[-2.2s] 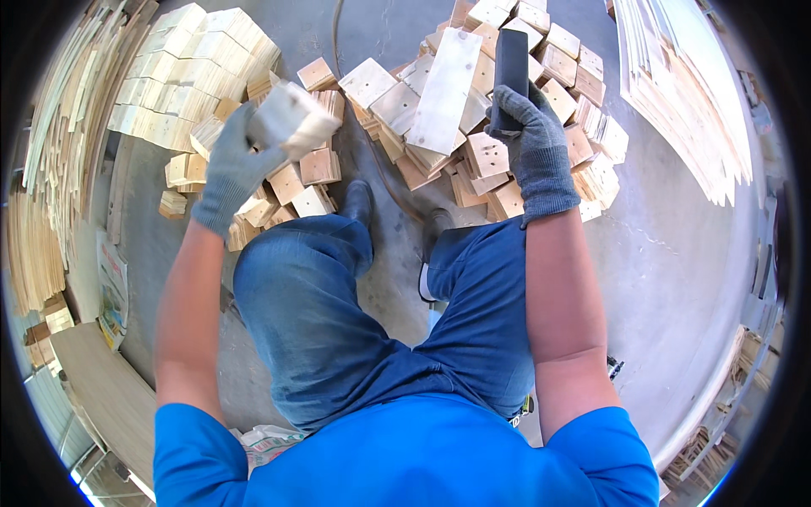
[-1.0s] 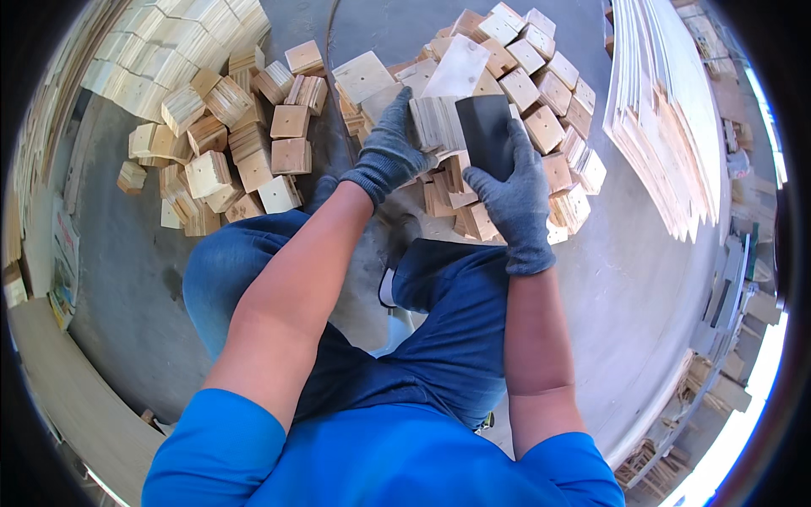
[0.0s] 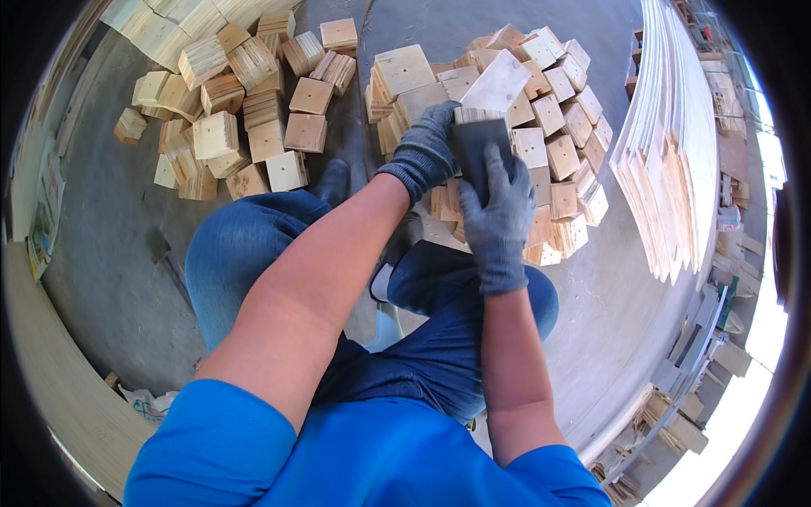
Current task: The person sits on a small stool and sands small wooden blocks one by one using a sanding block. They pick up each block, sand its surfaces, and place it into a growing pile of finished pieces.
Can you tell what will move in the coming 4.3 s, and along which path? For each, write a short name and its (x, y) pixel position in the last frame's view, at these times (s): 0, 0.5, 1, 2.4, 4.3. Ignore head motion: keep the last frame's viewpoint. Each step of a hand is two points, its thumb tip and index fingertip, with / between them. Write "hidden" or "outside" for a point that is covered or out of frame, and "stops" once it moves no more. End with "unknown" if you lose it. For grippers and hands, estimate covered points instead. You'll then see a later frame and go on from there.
black sanding block: (483, 157) (487, 81) (484, 168) (497, 150) (547, 184)
layered wooden block: (474, 120) (464, 130) (479, 122) (465, 134) (477, 136)
left hand: (468, 156)/(462, 114) (473, 157)/(463, 110) (464, 151)/(463, 113) (470, 159)/(462, 116) (460, 161)/(453, 98)
right hand: (466, 184)/(493, 144) (475, 106)/(498, 76) (467, 194)/(492, 152) (478, 173)/(508, 137) (544, 192)/(557, 177)

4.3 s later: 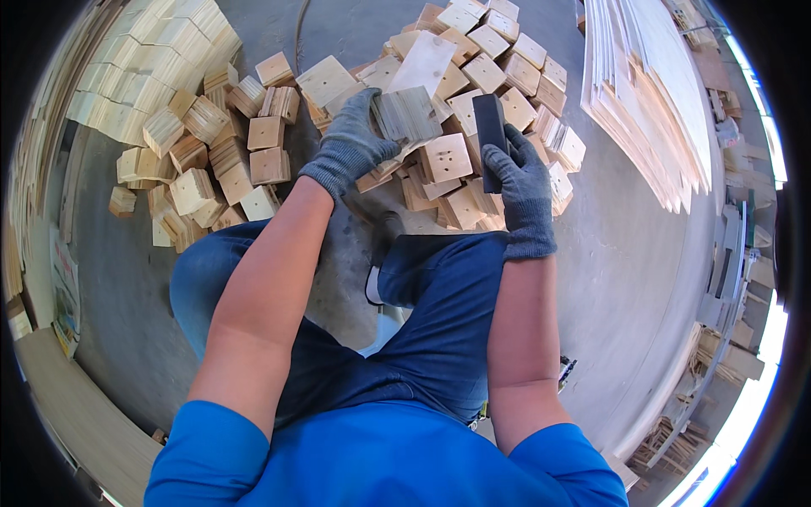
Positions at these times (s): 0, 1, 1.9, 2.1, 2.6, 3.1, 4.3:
black sanding block: (490, 139) (488, 136) (424, 145) (423, 107) (420, 119) (434, 67) (408, 137)
left hand: (398, 147)/(374, 91) (387, 164)/(390, 115) (408, 154)/(386, 97) (414, 153)/(392, 99) (413, 154)/(385, 100) (416, 153)/(384, 98) (414, 142)/(389, 98)
right hand: (486, 148)/(503, 129) (483, 147)/(501, 126) (427, 178)/(435, 133) (425, 139)/(433, 97) (420, 150)/(427, 106) (430, 97)/(444, 61) (409, 168)/(416, 123)

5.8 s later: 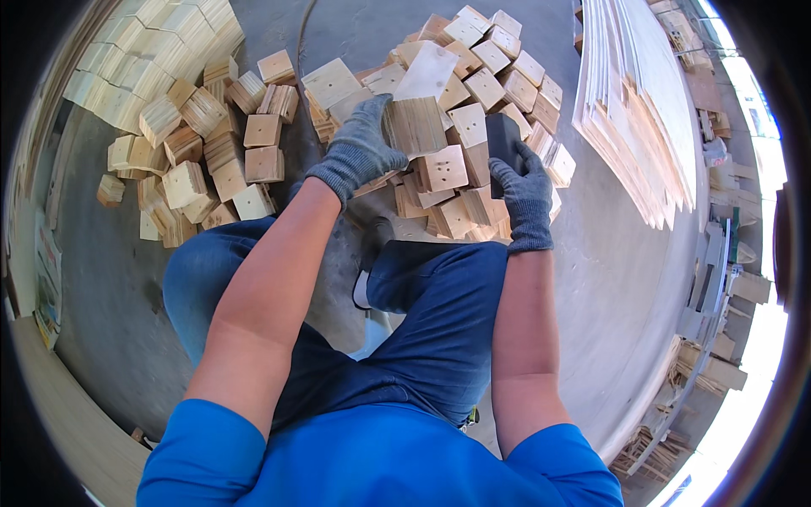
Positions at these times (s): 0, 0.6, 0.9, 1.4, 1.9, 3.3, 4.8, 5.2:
black sanding block: (503, 150) (504, 148) (499, 145) (445, 140) (456, 101) (431, 155) (412, 127) hidden
layered wooden block: (416, 127) (419, 108) (430, 127) (412, 124) (410, 119) (408, 112) (339, 42) (468, 141)
left hand: (403, 157)/(384, 95) (400, 151)/(402, 105) (399, 181)/(410, 138) (413, 162)/(390, 102) (413, 157)/(397, 108) (411, 158)/(398, 107) (371, 81)/(343, 46) (402, 160)/(415, 88)
right hand: (491, 161)/(515, 145) (494, 160)/(518, 144) (490, 157)/(515, 139) (441, 172)/(465, 130) (446, 126)/(472, 94) (424, 189)/(448, 145) (428, 121)/(460, 101) (435, 155)/(463, 117)

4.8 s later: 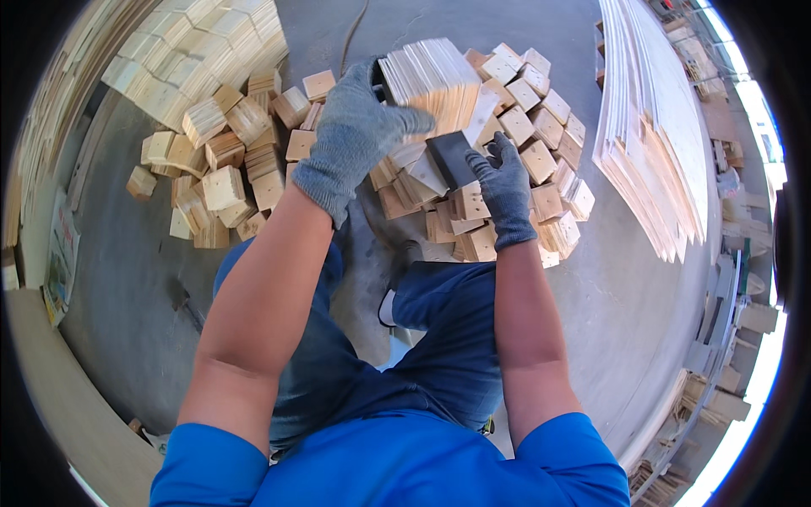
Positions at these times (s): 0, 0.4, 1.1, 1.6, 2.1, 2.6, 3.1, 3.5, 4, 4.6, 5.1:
layered wooden block: (431, 89) (505, 177) (568, 198) (615, 265) (620, 211) (605, 172) (586, 162) stops
left hand: (432, 117)/(405, 80) (448, 189)/(465, 125) (494, 200)/(525, 142) (363, 190)/(374, 153) (334, 206)/(349, 172) (335, 217)/(346, 184) (349, 218)/(361, 187) (365, 216)/(377, 182) (393, 206)/(406, 180) (338, 141)/(350, 124) (277, 118)/(280, 102)
right hand: (469, 154)/(496, 137) (480, 187)/(501, 153) (531, 195)/(552, 183) (607, 273)/(595, 271) (616, 216)/(607, 222) (607, 175)/(599, 182) (580, 169)/(577, 175) (592, 201)/(594, 205) (477, 373)/(476, 374) (491, 329)/(494, 324) (554, 227)/(558, 211)

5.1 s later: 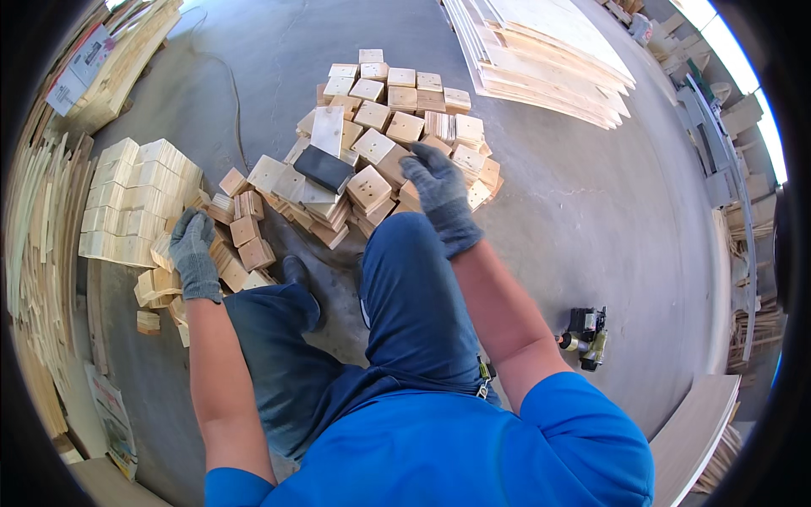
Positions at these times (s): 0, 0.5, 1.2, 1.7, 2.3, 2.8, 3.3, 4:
left hand: (197, 216)/(195, 206) (232, 182)/(230, 174) (289, 171)/(284, 156) (270, 191)/(262, 176) (399, 151)/(399, 118) (393, 165)/(391, 136) unknown
right hand: (407, 162)/(411, 149) (430, 170)/(432, 154) (622, 247)/(628, 227) (589, 220)/(592, 207) (541, 184)/(550, 183) (493, 158)/(509, 158) (480, 155)/(490, 156) (482, 158)/(485, 157)

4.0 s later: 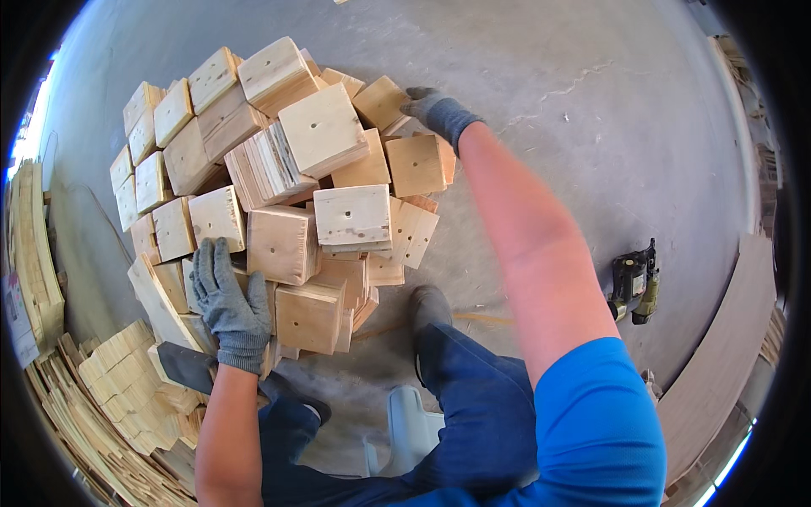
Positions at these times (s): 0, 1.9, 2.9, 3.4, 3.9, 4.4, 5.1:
pale layered wooden block: (352, 218) (352, 218) (376, 211) (441, 72) (395, 94) (388, 85) (397, 90)
left hand: (248, 277)/(218, 242) (173, 437)/(166, 424) (180, 420)/(175, 407) (189, 418)/(182, 405) (196, 422)/(188, 408) (203, 422)/(194, 407) (208, 426)/(198, 410)
right hand: (401, 106)/(407, 94) (482, 235)/(522, 150) (403, 239)/(403, 150) (438, 94)/(463, 70) (394, 99)/(407, 88) (402, 94)/(408, 71) (460, 122)/(471, 145)

